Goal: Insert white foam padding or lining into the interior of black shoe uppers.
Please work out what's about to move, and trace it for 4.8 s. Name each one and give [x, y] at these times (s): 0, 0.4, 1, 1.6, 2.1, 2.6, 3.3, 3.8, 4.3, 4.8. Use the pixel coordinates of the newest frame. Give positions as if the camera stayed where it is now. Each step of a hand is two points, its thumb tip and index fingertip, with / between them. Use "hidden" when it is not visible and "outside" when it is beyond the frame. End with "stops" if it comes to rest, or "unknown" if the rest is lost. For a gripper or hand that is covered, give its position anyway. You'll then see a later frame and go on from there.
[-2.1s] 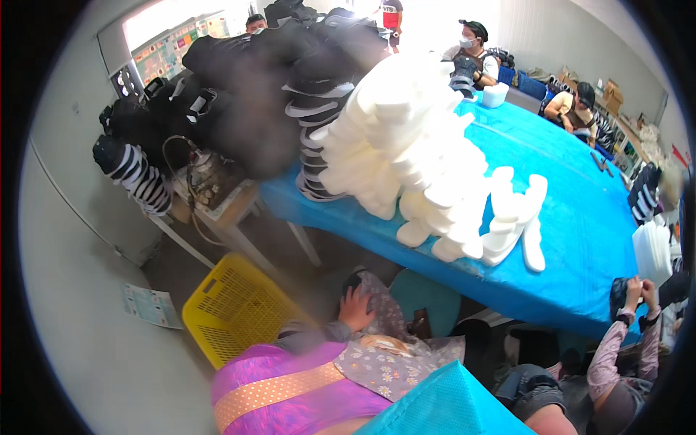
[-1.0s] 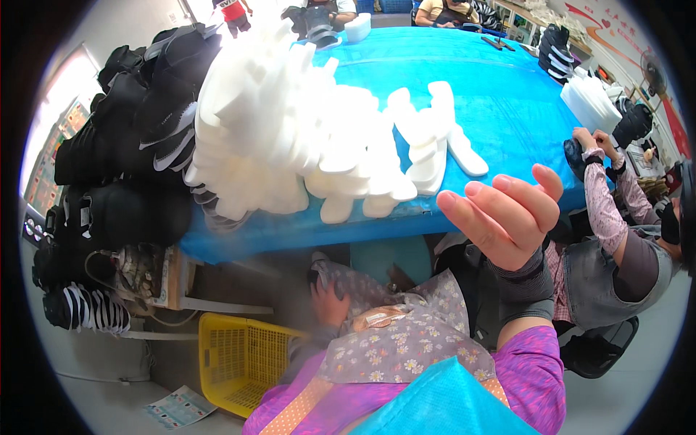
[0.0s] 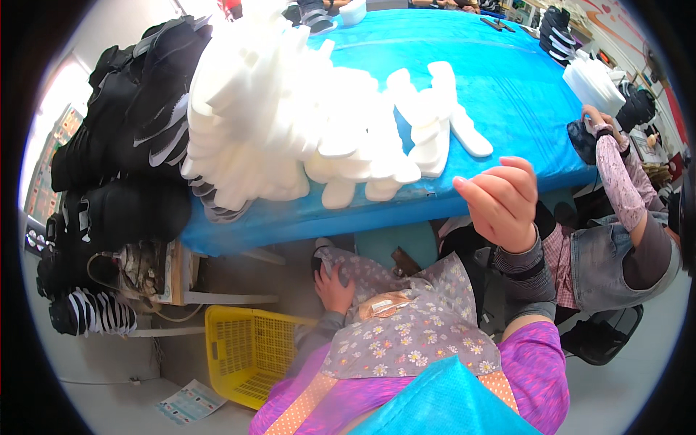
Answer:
left hand: [352, 280]/[339, 265] [354, 282]/[340, 265] [406, 280]/[406, 266] [395, 257]/[397, 253] [343, 239]/[343, 230] [333, 246]/[329, 244] stops
right hand: [467, 190]/[455, 182] [460, 249]/[462, 241] [416, 280]/[412, 267] [418, 274]/[415, 269] [410, 272]/[408, 267] [411, 268]/[410, 266] [414, 272]/[413, 272] stops

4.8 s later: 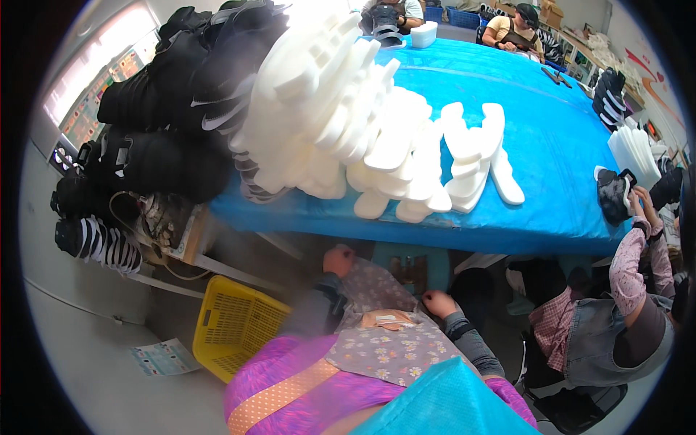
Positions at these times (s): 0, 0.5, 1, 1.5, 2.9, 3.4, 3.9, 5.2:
curved white foam pad: [505, 176] [505, 176] [499, 170] [512, 150] [482, 121] [497, 146] [512, 160] [510, 177]
small stack of white foam pads: [471, 156] [471, 156] [471, 156] [471, 156] [471, 156] [471, 156] [471, 156] [467, 140]
right hand: [424, 298]/[425, 297] [425, 295]/[426, 295] [499, 194]/[505, 190] [494, 189]/[516, 179] [469, 151]/[468, 148] [481, 153]/[475, 153] [496, 169]/[489, 167] [476, 158]/[486, 151]

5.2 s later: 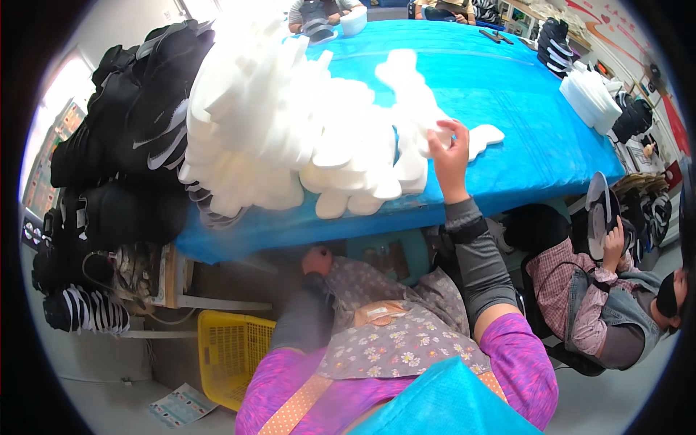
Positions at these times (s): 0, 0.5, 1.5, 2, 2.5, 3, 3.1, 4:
small stack of white foam pads: [416, 117] [414, 132] [409, 143] stops
curved white foam pad: hidden hidden [440, 85] [372, 131] [378, 131] stops
right hand: [430, 134]/[439, 125] [405, 157]/[416, 135] [453, 111]/[458, 103] [382, 171]/[387, 145] [430, 170]/[443, 148] [437, 169]/[447, 149] [435, 169]/[445, 149] [453, 164]/[460, 146]

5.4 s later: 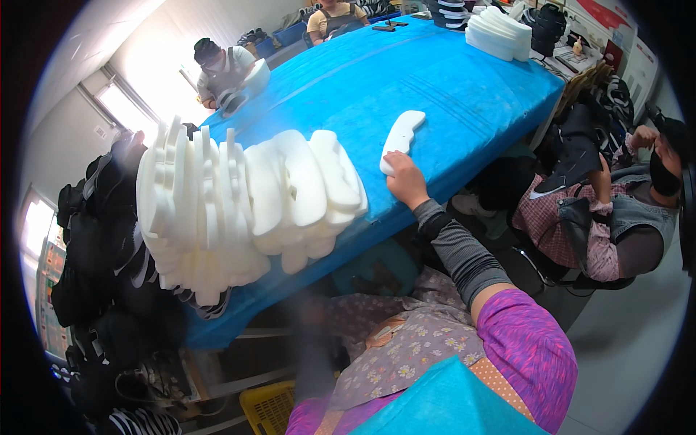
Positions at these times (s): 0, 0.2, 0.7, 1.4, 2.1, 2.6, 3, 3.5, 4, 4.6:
curved white foam pad: [399, 137] [399, 137] [399, 137] [396, 137] [470, 129] [349, 297] [335, 286] [347, 283] stops
left hand: [319, 297]/[315, 297] [318, 297]/[315, 298] [319, 296]/[317, 297] [316, 300]/[312, 299] [316, 314]/[314, 308] [331, 319]/[313, 298] [287, 305]/[273, 290] [357, 314]/[326, 280] stops
right hand: [391, 172]/[385, 158] [391, 173]/[384, 158] [392, 172]/[386, 157] [389, 172]/[383, 157] [511, 174]/[508, 156] [386, 253]/[374, 256] [384, 262]/[379, 258] [363, 302]/[342, 270] [360, 303]/[336, 276] [359, 306]/[335, 279]

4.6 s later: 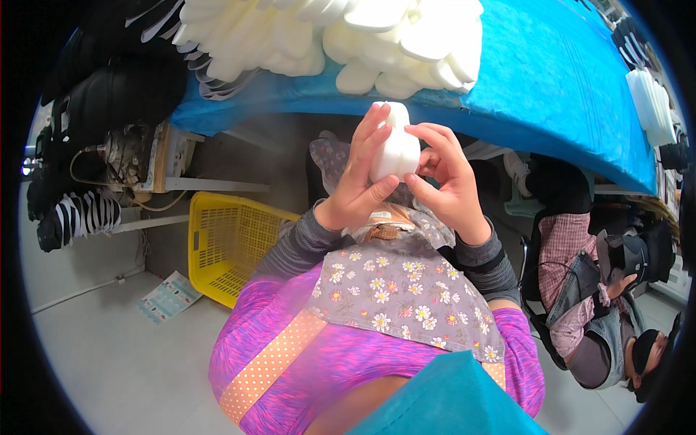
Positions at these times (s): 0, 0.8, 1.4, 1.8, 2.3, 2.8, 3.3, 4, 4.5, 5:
curved white foam pad: [394, 144] [400, 146] [399, 145] [410, 145] [400, 153] [413, 159] [411, 161] [409, 166] [408, 166] [411, 174]
left hand: [396, 182]/[390, 124] [378, 183]/[387, 114] [388, 181]/[378, 114] [412, 182]/[395, 127] [378, 168]/[367, 116] [396, 176]/[388, 133] [390, 189]/[370, 123] [384, 192]/[363, 128] [384, 191]/[362, 130] [389, 195]/[376, 145]
right hand: [407, 179]/[406, 131] [407, 174]/[409, 128] [406, 173]/[405, 127] [395, 181]/[411, 129] [428, 182]/[437, 135] [433, 186]/[444, 149] [421, 201]/[445, 154] [417, 204]/[441, 160] [419, 200]/[441, 160] [426, 193]/[439, 162]

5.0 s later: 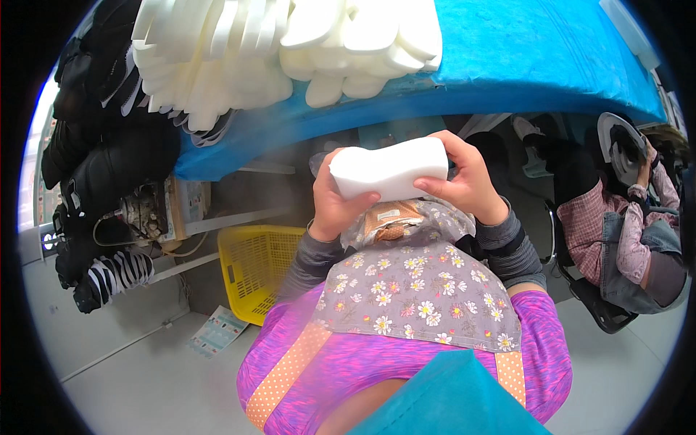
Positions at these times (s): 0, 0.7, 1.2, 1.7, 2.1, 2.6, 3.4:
curved white foam pad: [388, 171] [467, 136] [458, 143] [453, 140] stops
left hand: [379, 196]/[355, 150] [339, 151]/[342, 139] [365, 163]/[360, 162] [366, 164]/[360, 157] [366, 167]/[362, 159] stops
right hand: [412, 185]/[418, 150] [491, 137]/[469, 123] [477, 143]/[465, 137] [471, 143]/[460, 137] stops

